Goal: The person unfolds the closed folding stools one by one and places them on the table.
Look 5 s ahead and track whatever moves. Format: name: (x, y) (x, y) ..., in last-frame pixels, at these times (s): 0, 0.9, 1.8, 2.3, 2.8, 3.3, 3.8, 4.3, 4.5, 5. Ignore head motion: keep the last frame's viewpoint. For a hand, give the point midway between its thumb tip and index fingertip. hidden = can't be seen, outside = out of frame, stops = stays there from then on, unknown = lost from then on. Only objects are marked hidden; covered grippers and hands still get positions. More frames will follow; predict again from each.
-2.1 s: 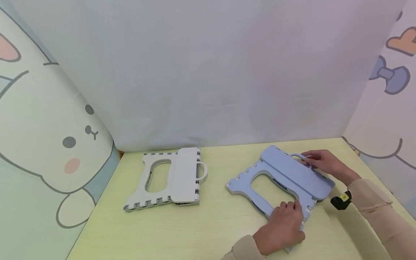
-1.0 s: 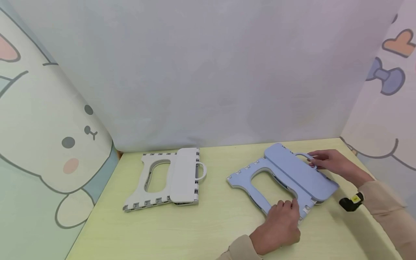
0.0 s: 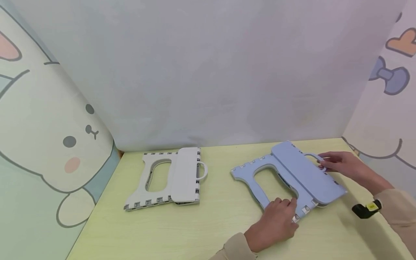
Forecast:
blue and white folding stool: (293, 177) (297, 177) (298, 174) (301, 172) (303, 168) (304, 167) (305, 166) (306, 164) stops
left hand: (300, 216) (301, 217) (300, 216) (301, 214) (302, 212) (303, 210) (302, 208) stops
right hand: (324, 162) (332, 160) (335, 153) (343, 148) (347, 140) (348, 138) (348, 134) (347, 132) (345, 130) (343, 130)

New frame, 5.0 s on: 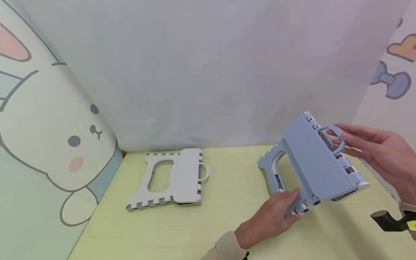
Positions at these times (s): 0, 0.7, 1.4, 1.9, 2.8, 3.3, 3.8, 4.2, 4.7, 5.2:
right hand: (344, 132) (338, 130) (336, 129) (334, 129) (329, 129) (328, 128) (323, 129) (322, 131) (326, 137) (331, 142)

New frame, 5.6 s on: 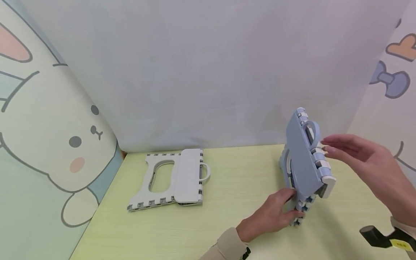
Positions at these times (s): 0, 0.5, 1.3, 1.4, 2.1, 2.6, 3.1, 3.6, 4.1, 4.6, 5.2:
right hand: (333, 147) (330, 155) (329, 166) (328, 167) (326, 176) (326, 180) (321, 188) (319, 190) (317, 194) stops

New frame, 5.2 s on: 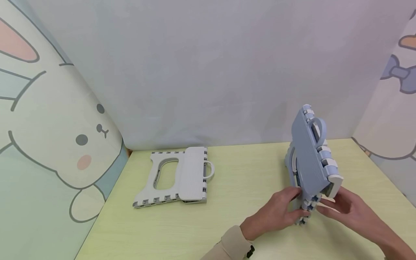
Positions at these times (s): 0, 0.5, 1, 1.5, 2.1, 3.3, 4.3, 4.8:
left hand: (313, 207) (312, 207) (312, 208) (311, 206) (309, 207) (305, 203) (303, 202) (302, 201)
right hand: (322, 193) (318, 194) (317, 195) (316, 194) (319, 195) (328, 195) (331, 193) (334, 192)

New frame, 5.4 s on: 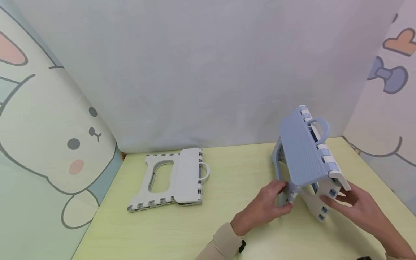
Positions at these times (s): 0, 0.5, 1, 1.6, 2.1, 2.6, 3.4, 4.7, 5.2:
right hand: (330, 188) (332, 187) (334, 187) (335, 187) (335, 188) (336, 187) (338, 187) stops

